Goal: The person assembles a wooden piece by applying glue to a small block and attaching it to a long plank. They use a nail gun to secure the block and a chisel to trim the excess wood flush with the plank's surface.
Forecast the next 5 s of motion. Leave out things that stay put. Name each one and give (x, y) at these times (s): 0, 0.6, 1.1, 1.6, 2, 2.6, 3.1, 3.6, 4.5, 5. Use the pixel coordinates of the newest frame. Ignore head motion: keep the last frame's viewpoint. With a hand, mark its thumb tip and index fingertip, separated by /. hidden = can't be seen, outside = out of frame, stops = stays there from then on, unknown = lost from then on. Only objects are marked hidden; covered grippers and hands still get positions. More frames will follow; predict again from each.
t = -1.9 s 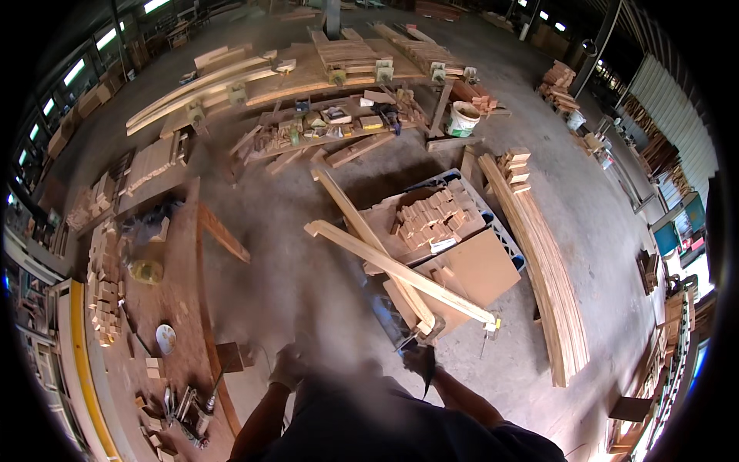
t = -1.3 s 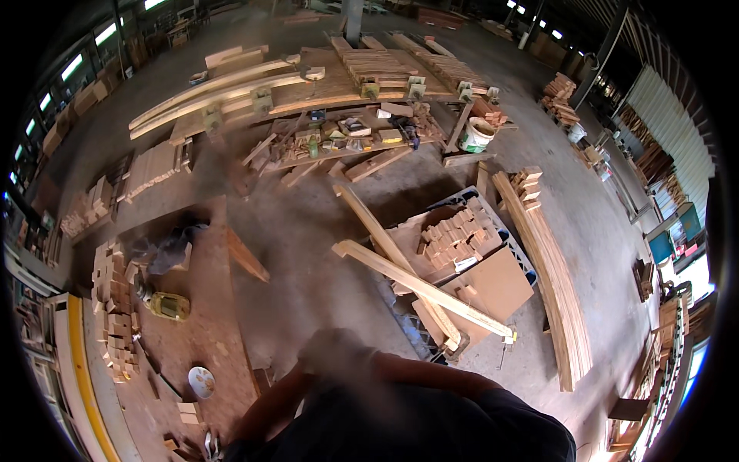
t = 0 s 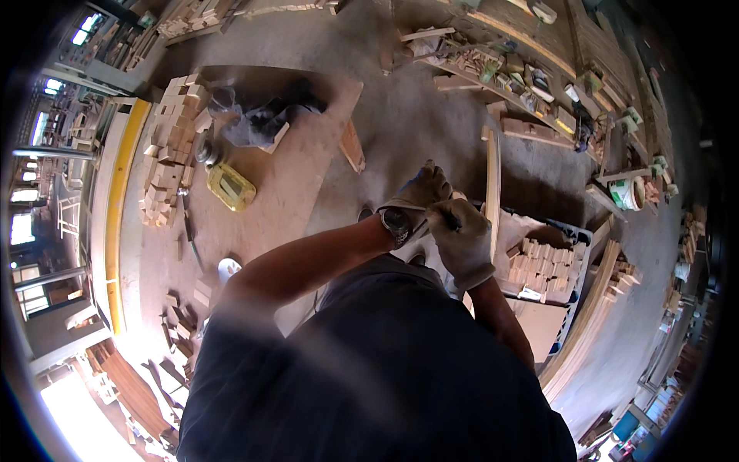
long carved wooden plank: (520, 3) (520, 3) (520, 3) (520, 3) (520, 3) (520, 3) outside outside outside outside
metal C-clamp: (535, 14) (535, 14) (535, 14) (535, 14) (535, 14) (535, 14) (542, 17) outside outside outside
left hand: (437, 217)/(441, 197) (431, 159)/(431, 146) (454, 121)/(453, 113) (463, 91)/(465, 82) (446, 65)/(446, 67) (412, 42)/(403, 42) outside outside outside outside
right hand: (433, 212)/(435, 211) (421, 137)/(423, 137) (455, 89)/(455, 90) (445, 48)/(443, 46) (419, 22)/(416, 22) (484, 1)/outside (491, 15)/outside (500, 18)/(504, 10) outside outside

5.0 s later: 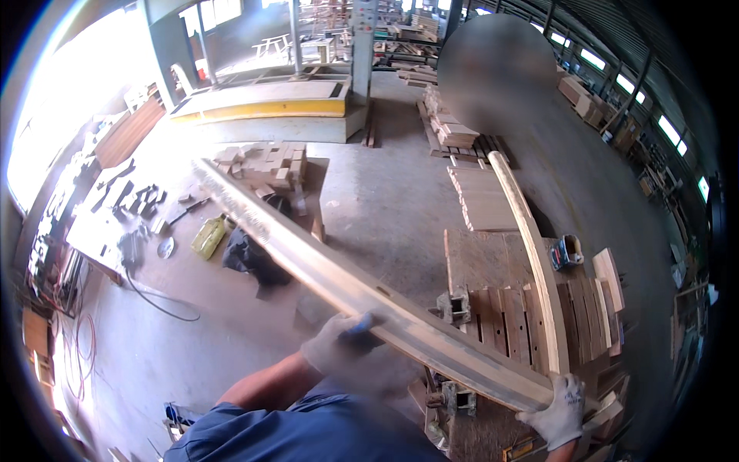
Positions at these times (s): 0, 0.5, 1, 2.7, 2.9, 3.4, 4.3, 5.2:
long carved wooden plank: (369, 306) (242, 340) (243, 398) (103, 351) (95, 345) (75, 336) (55, 287) (36, 248)
metal C-clamp: (589, 410) (470, 266) (353, 238) (105, 233) (96, 233) (72, 242) (70, 228) (41, 251)
left hand: (365, 317)/(386, 309) (225, 350)/(244, 338) (228, 406)/(246, 392) (112, 385)/(119, 382) (101, 377)/(108, 375) (75, 356)/(79, 352) (54, 296)/(60, 296) (25, 245)/(30, 238)
right hand: (522, 421)/(552, 382) (416, 340)/(404, 290) (372, 325)/(342, 297) (108, 293)/(109, 283) (100, 288)/(101, 280) (80, 289)/(82, 279) (67, 267)/(71, 258) (55, 259)/(55, 248)

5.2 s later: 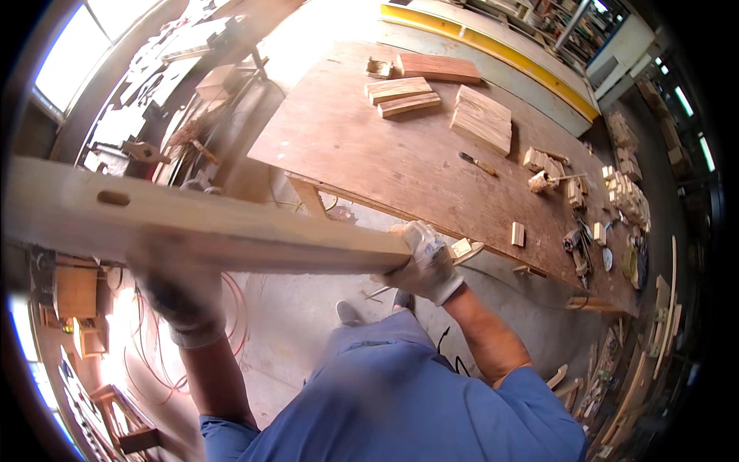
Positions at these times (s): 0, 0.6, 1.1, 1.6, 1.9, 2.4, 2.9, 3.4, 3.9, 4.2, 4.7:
long carved wooden plank: (214, 231) (316, 188) (351, 202) (364, 203) (365, 195) (370, 190) stops
metal C-clamp: (387, 288) (520, 264) (499, 260) (484, 232) (481, 225) stops
left hand: (130, 251)/(156, 190) (329, 150)/(345, 150) (347, 149)/(354, 156) (347, 156)/(344, 167) (368, 174)/(363, 180) (449, 219)/(462, 192) (482, 211)/(475, 211) (482, 210)/(476, 210) (480, 210)/(475, 210) (480, 210)/(476, 209) (485, 203)/(482, 205)
right hand: (380, 268)/(390, 236) (455, 266)/(469, 221) (431, 248)/(448, 220) (428, 217)/(437, 197) (428, 203)/(437, 190) (445, 293)/(434, 291) (441, 285)/(441, 281) (443, 293)/(446, 292) (441, 288)/(440, 284) (445, 297)/(444, 296) (451, 290)/(452, 289)

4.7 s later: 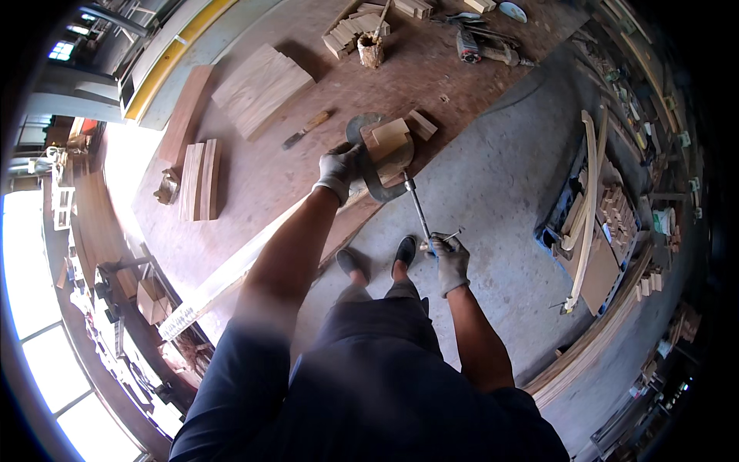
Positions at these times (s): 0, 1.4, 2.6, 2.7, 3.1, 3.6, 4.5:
long carved wooden plank: (286, 224) (286, 224) (273, 280) (262, 279) (197, 271) (334, 214) (330, 245)
metal C-clamp: (373, 170) (235, 224) (239, 239) stops
left hand: (357, 143)/(358, 144) (234, 226)/(244, 224) (217, 314)/(234, 290) (210, 323)/(225, 294) (126, 362)/(125, 318) (283, 279)/(272, 272) (301, 265)/(286, 257)
right hand: (432, 239)/(432, 234) (341, 246)/(347, 238) (368, 285)/(349, 249) (374, 286)/(360, 250) (300, 315)/(298, 288) (322, 295)/(312, 260) (406, 192)/(398, 195)

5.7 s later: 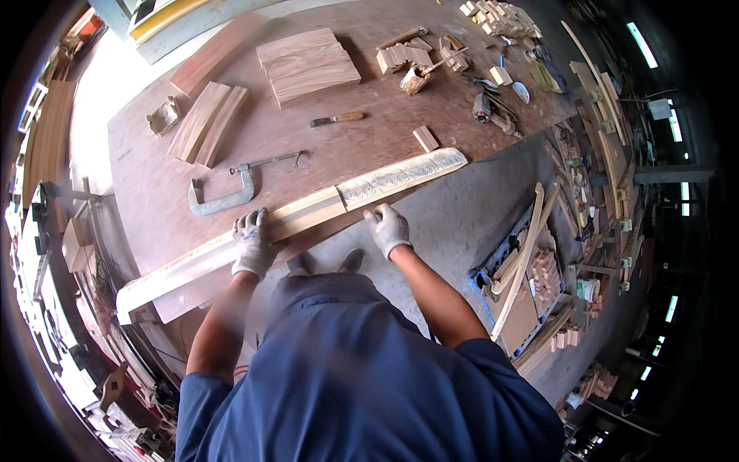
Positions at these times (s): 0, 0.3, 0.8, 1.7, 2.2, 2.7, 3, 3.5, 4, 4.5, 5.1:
long carved wooden plank: (294, 216) (295, 219) (299, 220) (311, 228) stops
left hand: (284, 244)/(266, 210) (285, 243)/(268, 208) (264, 227)/(234, 216) (222, 229)/(202, 265) stops
right hand: (367, 213)/(376, 214) (379, 225)/(388, 213) (437, 158)/(451, 146) (448, 148)/(462, 145) stops

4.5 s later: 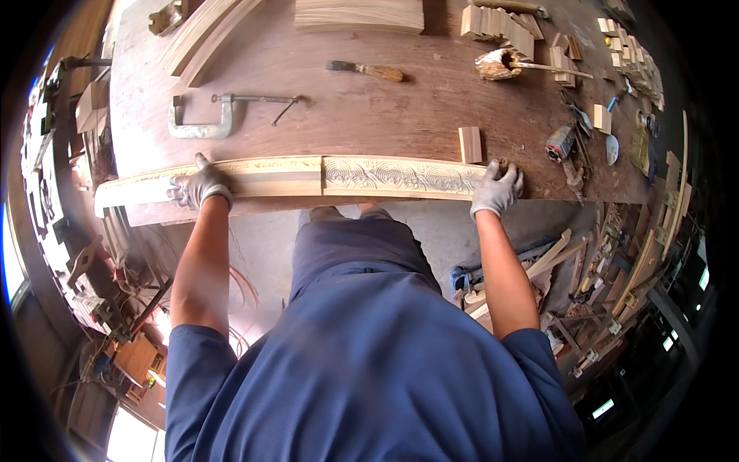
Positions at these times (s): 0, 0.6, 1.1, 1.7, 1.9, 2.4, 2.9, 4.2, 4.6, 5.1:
right hand: (493, 162)/(513, 163) (493, 161)/(513, 163) (493, 161)/(513, 164) (492, 161)/(513, 163) (492, 161)/(513, 163) (472, 169)/(478, 163) (442, 172)/(445, 168) (448, 178)/(450, 171) (461, 188)/(461, 186) (463, 175)/(462, 170)

